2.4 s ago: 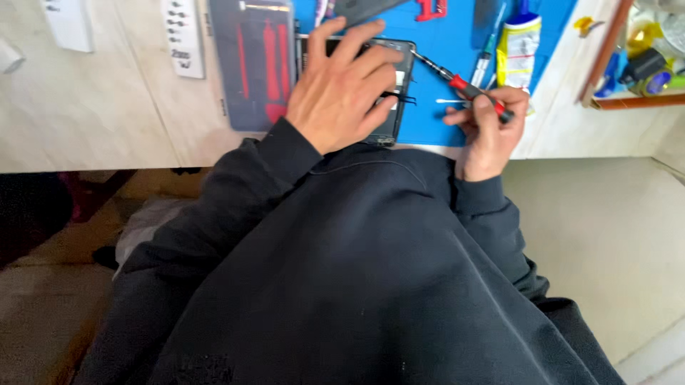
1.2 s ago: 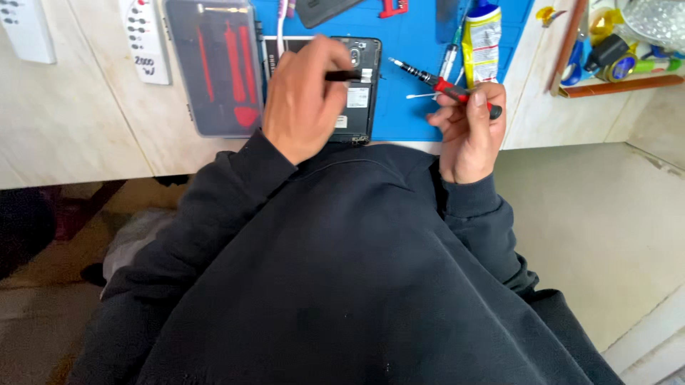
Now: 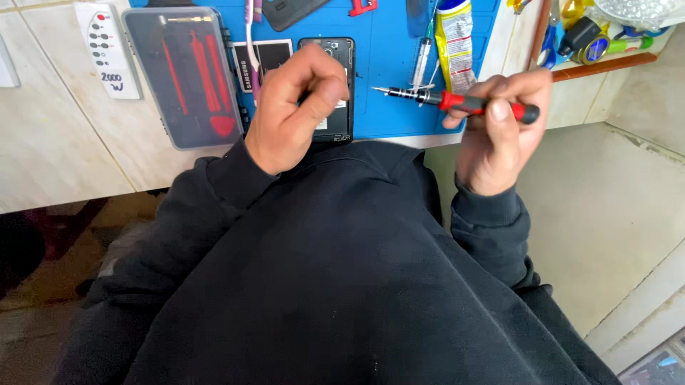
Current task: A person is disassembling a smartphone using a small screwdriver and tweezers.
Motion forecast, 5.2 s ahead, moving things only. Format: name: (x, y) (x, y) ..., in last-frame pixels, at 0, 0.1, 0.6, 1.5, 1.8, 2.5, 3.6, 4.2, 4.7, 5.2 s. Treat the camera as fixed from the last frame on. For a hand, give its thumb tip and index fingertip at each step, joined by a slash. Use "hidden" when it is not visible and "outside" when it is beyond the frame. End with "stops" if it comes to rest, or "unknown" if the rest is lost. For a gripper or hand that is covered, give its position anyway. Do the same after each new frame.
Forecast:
red and black precision screwdriver: (458, 103) (461, 109) (461, 136) (451, 128) (449, 128) (448, 127) (437, 132) (435, 82) (405, 61) (397, 61)
black curved tweezers: (304, 96) (302, 95) (289, 88) (287, 84) (284, 83) (286, 82) (276, 86) (276, 84) (307, 76) (308, 75)
left hand: (336, 84)/(341, 94) (327, 82)/(338, 95) (332, 104)/(346, 95) (335, 92)/(345, 85) (334, 90)/(343, 81) (333, 88)/(344, 78) (331, 91)/(335, 77) (315, 84)/(295, 45) (319, 73)/(305, 71) (316, 70)/(304, 72)
right hand: (492, 101)/(498, 96) (496, 111)/(508, 104) (496, 150)/(529, 131) (482, 145)/(520, 127) (478, 143)/(519, 128) (475, 141)/(516, 128) (450, 155)/(497, 149) (444, 91)/(476, 84) (409, 77)/(427, 61) (399, 72)/(415, 65)

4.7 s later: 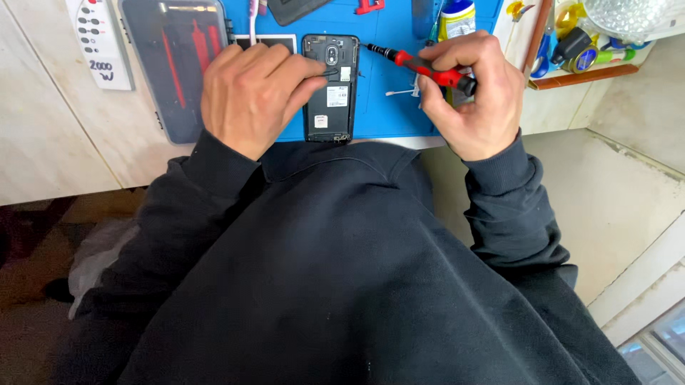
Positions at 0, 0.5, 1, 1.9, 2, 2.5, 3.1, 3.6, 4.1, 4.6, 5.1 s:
red and black precision screwdriver: (417, 65) (408, 65) (386, 72) (404, 66) (398, 72) (401, 73) (402, 76) (398, 79) (405, 71) stops
black curved tweezers: (315, 75) (316, 74) (316, 73) (311, 68) (311, 67) (308, 64) (281, 78) (288, 67) (280, 58) (282, 63) (283, 65)
left hand: (327, 72)/(313, 70) (324, 70)/(312, 71) (324, 65)/(308, 72) (308, 68)/(295, 76) (308, 65)/(296, 71) (314, 54)/(300, 63) (296, 70)/(289, 75) (301, 59)/(294, 61) (290, 50)/(290, 56) (295, 55)/(291, 62) (296, 55)/(292, 63)
right hand: (420, 80)/(440, 66) (410, 76)/(426, 69) (385, 73)/(389, 71) (394, 72)/(422, 72) (392, 81)/(425, 86) (405, 90)/(427, 101) (407, 82)/(432, 97) (382, 88)/(412, 95) (396, 85)/(424, 90) (397, 75)/(432, 77) (405, 79)/(429, 89)

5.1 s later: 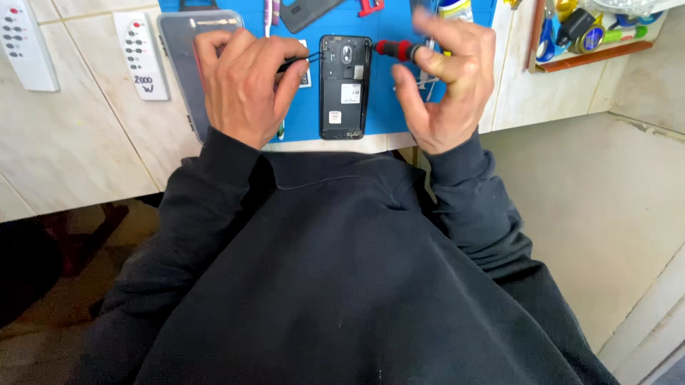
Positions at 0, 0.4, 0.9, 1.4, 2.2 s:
red and black precision screwdriver: (398, 49) (400, 48) (393, 50) (397, 57) (413, 48)
right hand: (402, 61)/(423, 63) (400, 57)/(425, 60) (396, 58)/(418, 58) (393, 61)/(417, 66) (419, 55)/(458, 58)

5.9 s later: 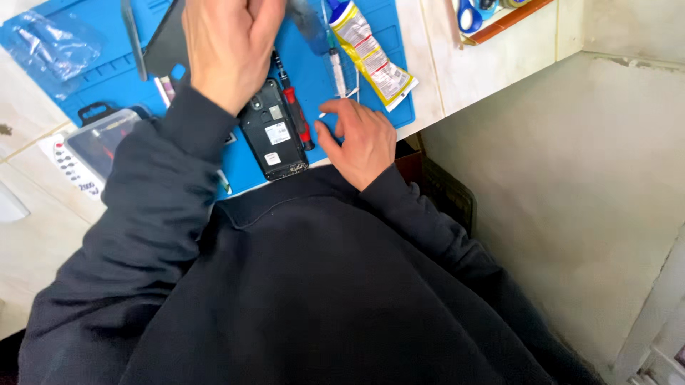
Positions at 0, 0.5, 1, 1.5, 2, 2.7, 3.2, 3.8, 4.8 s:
red and black precision screwdriver: (293, 105) (293, 105) (315, 101) (336, 110) (348, 109) (351, 120) (350, 128) (353, 125) (348, 128)
black curved tweezers: hidden (265, 67) (255, 72) (250, 73) (258, 79) (253, 86) (256, 87) (258, 94) (263, 99)
left hand: outside/(246, 10) (261, 69)/(268, 63) (255, 71)/(253, 67) (247, 75)/(248, 71) (259, 80)/(253, 72) (249, 91)/(246, 84) (273, 91)/(275, 90) (245, 100)/(253, 91) (263, 95)/(262, 93)
right hand: (319, 122)/(323, 112) (309, 132)/(318, 116) (301, 133)/(302, 107) (344, 136)/(342, 114) (363, 133)/(356, 116) (367, 134)/(355, 118) (363, 146)/(355, 129) (358, 150)/(360, 129) (349, 155)/(354, 132)

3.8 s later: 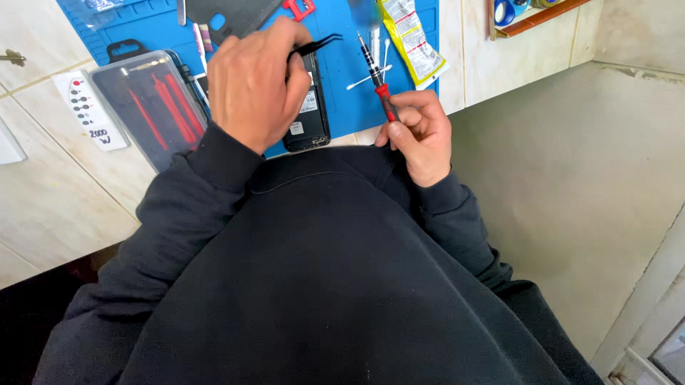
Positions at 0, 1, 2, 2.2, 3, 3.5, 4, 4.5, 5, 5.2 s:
red and black precision screwdriver: (385, 99) (380, 102) (401, 81) (440, 78) (402, 98) (403, 97) (414, 89) (411, 77) (402, 73) (394, 73)
black curved tweezers: (305, 49) (312, 53) (306, 53) (310, 56) (314, 63) (314, 63) (274, 64) (157, 46) (237, 61) (275, 47)
left hand: (291, 53)/(300, 46) (314, 48)/(313, 46) (308, 53)/(307, 60) (301, 63)/(316, 62) (306, 69)/(323, 68) (304, 69)/(322, 66) (265, 75)/(276, 74) (150, 59)/(157, 28) (236, 62)/(238, 53) (278, 48)/(275, 42)
right hand: (391, 122)/(394, 103) (383, 126)/(389, 104) (397, 122)/(411, 94) (448, 112)/(460, 97) (421, 132)/(436, 118) (423, 130)/(438, 117) (434, 120)/(447, 108) (431, 107)/(438, 91) (428, 99)/(426, 84) (416, 96)/(414, 81)

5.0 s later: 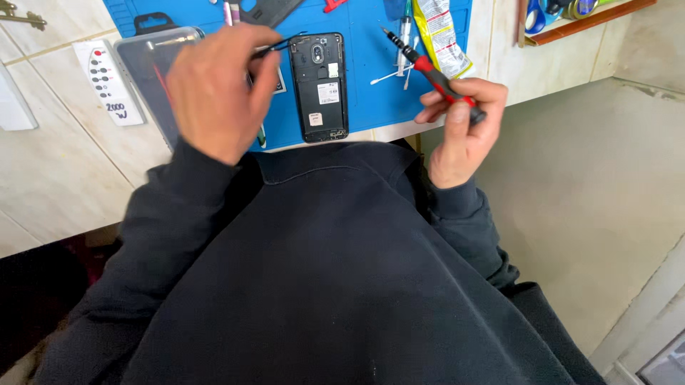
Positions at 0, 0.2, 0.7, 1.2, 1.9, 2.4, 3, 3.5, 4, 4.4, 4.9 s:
red and black precision screwdriver: (433, 75) (426, 74) (431, 77) (431, 78) (453, 85) (459, 85) (460, 83) (460, 81) (461, 76) (439, 66) (414, 70)
black curved tweezers: (270, 48) (307, 37) (325, 34) (332, 35) (348, 52) (350, 57) (351, 60) (352, 58) (311, 45) (284, 106) (289, 97)
left hand: (269, 49)/(272, 41) (311, 39)/(308, 32) (328, 33)/(324, 28) (332, 30)/(325, 32) (340, 48)/(349, 39) (344, 49)/(351, 43) (345, 50)/(351, 45) (346, 50)/(351, 45) (317, 39)/(320, 38) (300, 103)/(275, 104) (280, 85)/(291, 71)
right hand: (462, 104)/(458, 88) (448, 99)/(445, 84) (452, 99)/(448, 88) (453, 102)/(450, 89) (494, 103)/(483, 90) (509, 101)/(493, 89) (513, 93)/(493, 84) (510, 92)/(490, 84) (510, 89)/(490, 78) (479, 85)/(467, 72) (451, 83)/(453, 78)

